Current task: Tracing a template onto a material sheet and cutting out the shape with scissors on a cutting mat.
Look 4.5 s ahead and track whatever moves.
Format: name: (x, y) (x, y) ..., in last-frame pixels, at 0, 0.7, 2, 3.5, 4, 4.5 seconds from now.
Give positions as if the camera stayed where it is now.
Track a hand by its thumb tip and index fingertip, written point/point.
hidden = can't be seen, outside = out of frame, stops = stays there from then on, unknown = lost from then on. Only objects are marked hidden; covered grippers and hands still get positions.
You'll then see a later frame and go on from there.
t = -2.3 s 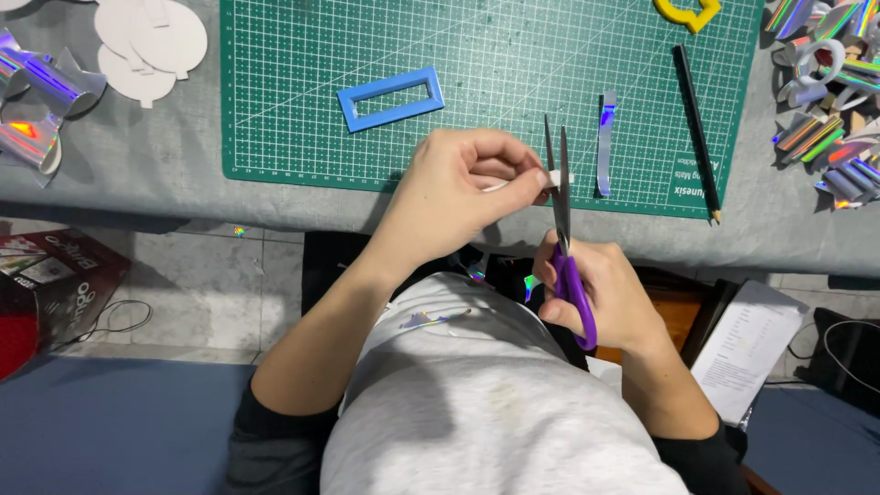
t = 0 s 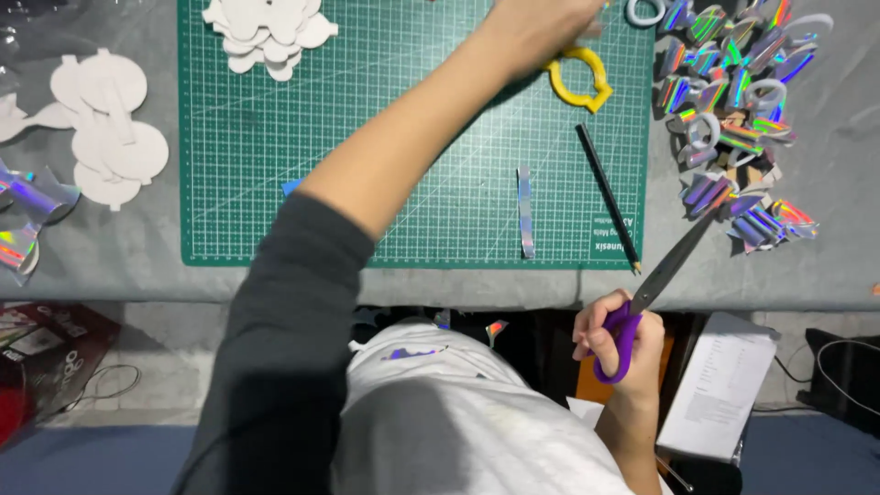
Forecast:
purple-handled scissors: (639, 302) (625, 287) (585, 276) (591, 273) (513, 315) (514, 318)
holographic strip with white backing: (525, 212) (508, 245) (498, 262) (488, 237) (484, 231) (485, 226)
left hand: (592, 45)/(587, 25) (493, 320)/(521, 259) (475, 234)/(514, 204) (497, 258)/(497, 254) (495, 245)/(495, 242) (498, 261)/(498, 258)
right hand: (589, 329)/(593, 323) (573, 308)/(579, 308) (517, 288)/(538, 281) (519, 286)/(544, 279) (488, 374)/(506, 346) (484, 369)/(504, 341)

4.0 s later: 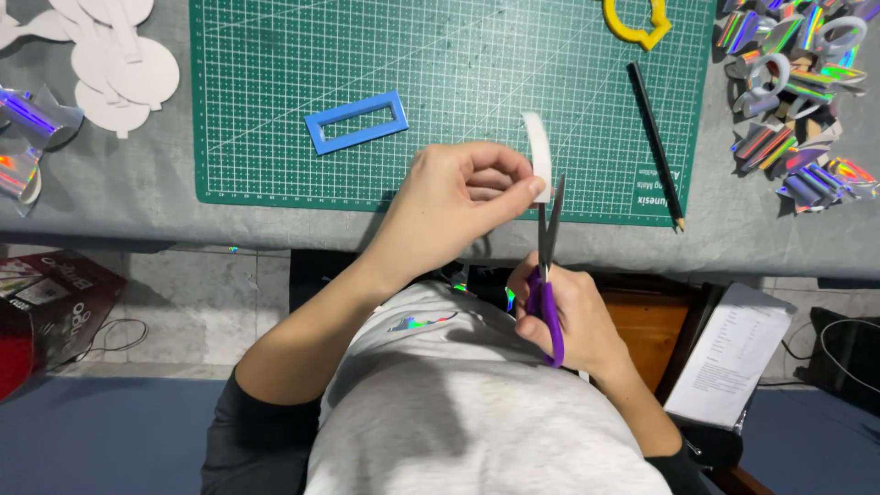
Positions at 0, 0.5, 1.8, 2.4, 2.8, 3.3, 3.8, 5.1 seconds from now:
holographic strip with white backing: (540, 158) (553, 146) (559, 151) (556, 157) (563, 162) (563, 163) (567, 176) (567, 193)
left hand: (536, 186)/(534, 186) (541, 203)/(538, 202) (547, 213)/(542, 211) (544, 203)/(543, 198) (548, 209)/(549, 206) (550, 209)/(548, 209) (550, 205)/(552, 204) (554, 207)/(556, 203)
right hand: (518, 327)/(532, 301) (515, 321)/(531, 296) (506, 319)/(533, 300) (503, 319)/(532, 298) (506, 317)/(532, 293) (500, 313)/(533, 298) (506, 315)/(532, 288) (509, 313)/(530, 283)

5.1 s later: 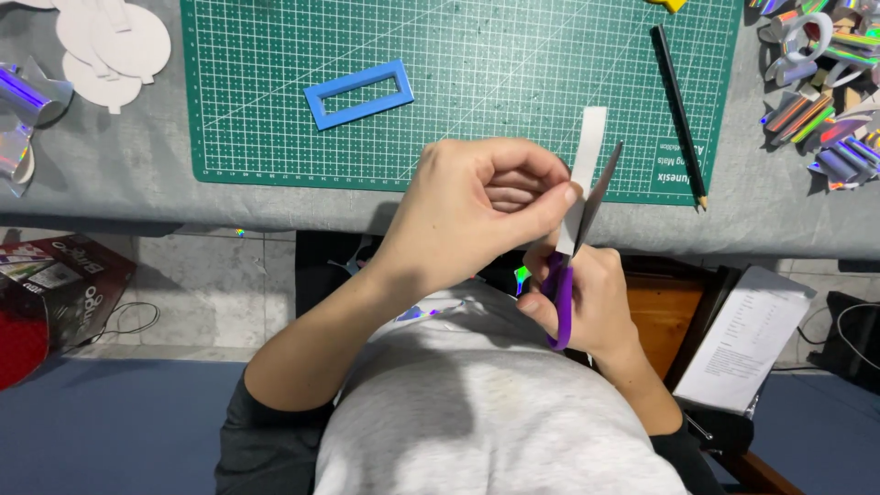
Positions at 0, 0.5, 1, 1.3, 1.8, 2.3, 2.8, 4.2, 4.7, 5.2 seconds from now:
purple-handled scissors: (569, 256) (569, 255) (568, 255) (571, 257) (568, 256) (567, 253) (572, 245) (590, 147) stops
holographic strip with white backing: (582, 179) (581, 178) (576, 189) (581, 194) (576, 196) (573, 199) (577, 211) (442, 260) (521, 209) (615, 38)
left hand: (568, 194)/(570, 189) (571, 193)/(568, 190) (571, 185)/(571, 176) (574, 190)/(573, 180) (572, 189)/(569, 184) (573, 182)/(571, 175) (581, 190)/(580, 187) (432, 276)/(433, 258) (496, 219)/(493, 207) (378, 260)/(326, 214)
right hand: (518, 304)/(540, 273) (512, 300)/(545, 283) (514, 298)/(545, 276) (515, 300)/(543, 275) (509, 292)/(546, 282) (510, 295)/(541, 277) (513, 283)/(540, 273) (602, 201)/(609, 139) (562, 199)/(561, 184) unknown

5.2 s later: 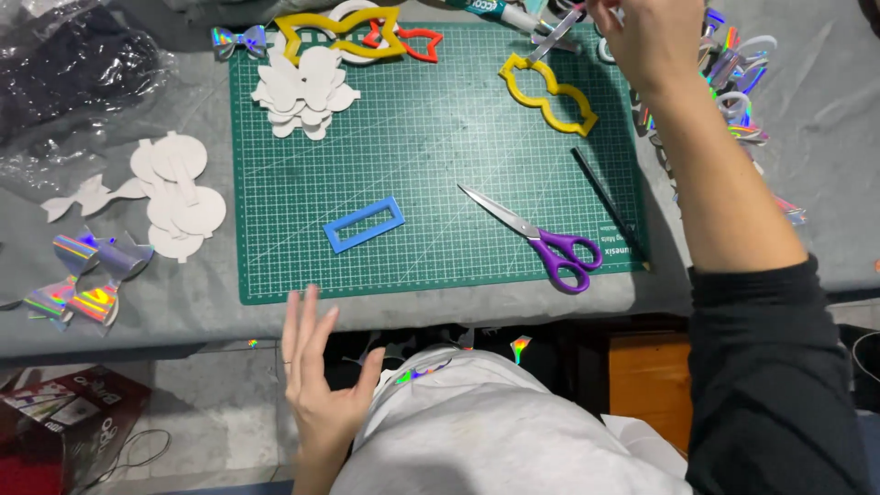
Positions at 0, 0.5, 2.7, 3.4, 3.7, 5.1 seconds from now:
purple-handled scissors: (533, 234) (536, 239) hidden hidden (692, 258) (692, 258)
holographic strip with white backing: (532, 160) (576, 46) stops
left hand: (377, 342)/(334, 308) (371, 276)/(327, 227) (367, 271)/(339, 241) (359, 272)/(334, 248) (345, 375)/(326, 371) (182, 453)/(189, 427)

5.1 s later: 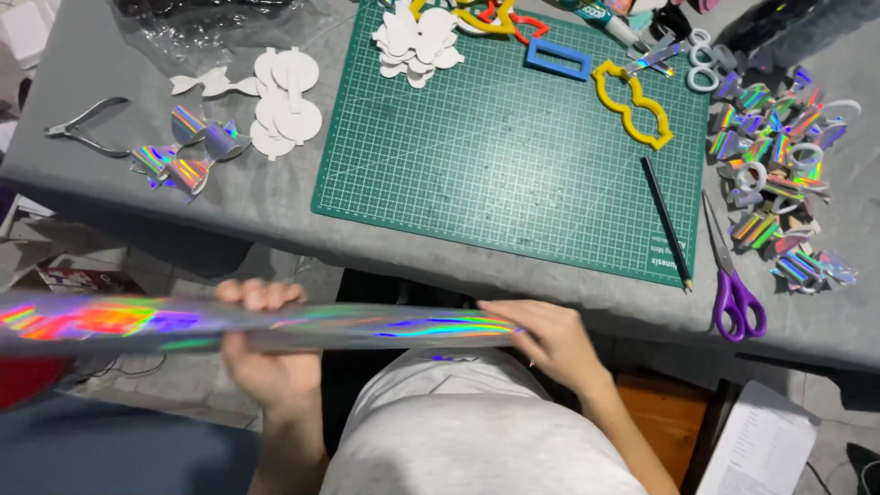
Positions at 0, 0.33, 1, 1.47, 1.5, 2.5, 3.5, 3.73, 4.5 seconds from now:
roll of holographic sheet with white backing: (261, 326) (324, 307) (432, 316) (433, 299) (432, 297) (432, 293) (446, 311) (426, 301) (402, 244)
left hand: (233, 326)/(239, 310) (344, 318)/(362, 296) (436, 320)/(448, 302) (468, 290)/(454, 291) (468, 290)/(455, 291) (467, 292)/(455, 294) (338, 315)/(347, 292) (292, 294)/(295, 287) (267, 155)/(261, 153)
right hand: (500, 332)/(488, 305) (551, 321)/(542, 310) (542, 332)/(549, 307) (454, 55)/(456, 25) (451, 51)/(455, 22) (454, 29)/(458, 8) (602, 323)/(602, 313) (616, 300)/(618, 293) (592, 198)/(598, 185)

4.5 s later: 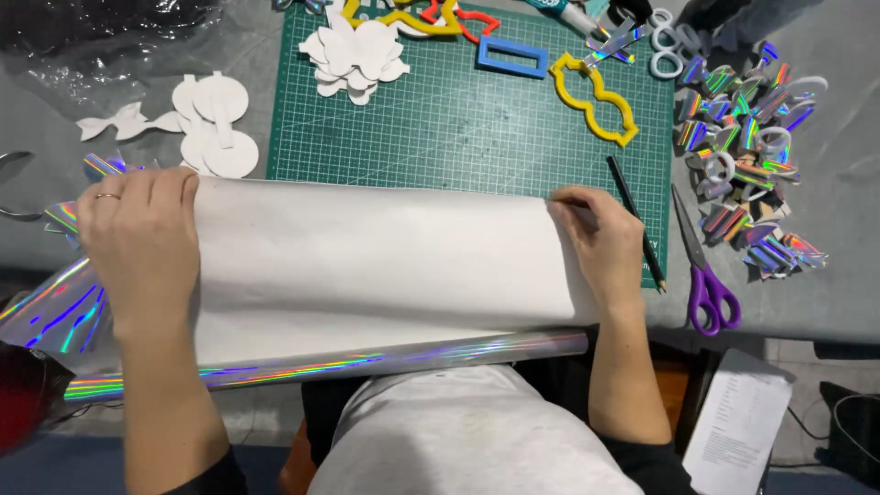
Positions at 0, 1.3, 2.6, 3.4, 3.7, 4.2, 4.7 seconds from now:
roll of holographic sheet with white backing: (357, 275) (381, 259) (378, 254) (386, 251) stops
yellow double-oval bow template: (594, 99) (594, 99) (586, 131) (554, 216) stops
left hand: (188, 195)/(180, 194) (360, 200)/(339, 173) (514, 236)/(513, 209) (521, 243)/(523, 189) stops
right hand: (558, 205)/(564, 190) (484, 279)/(510, 206) (592, 163)/(620, 108) (597, 238)/(622, 193) (600, 235)/(622, 196) stops

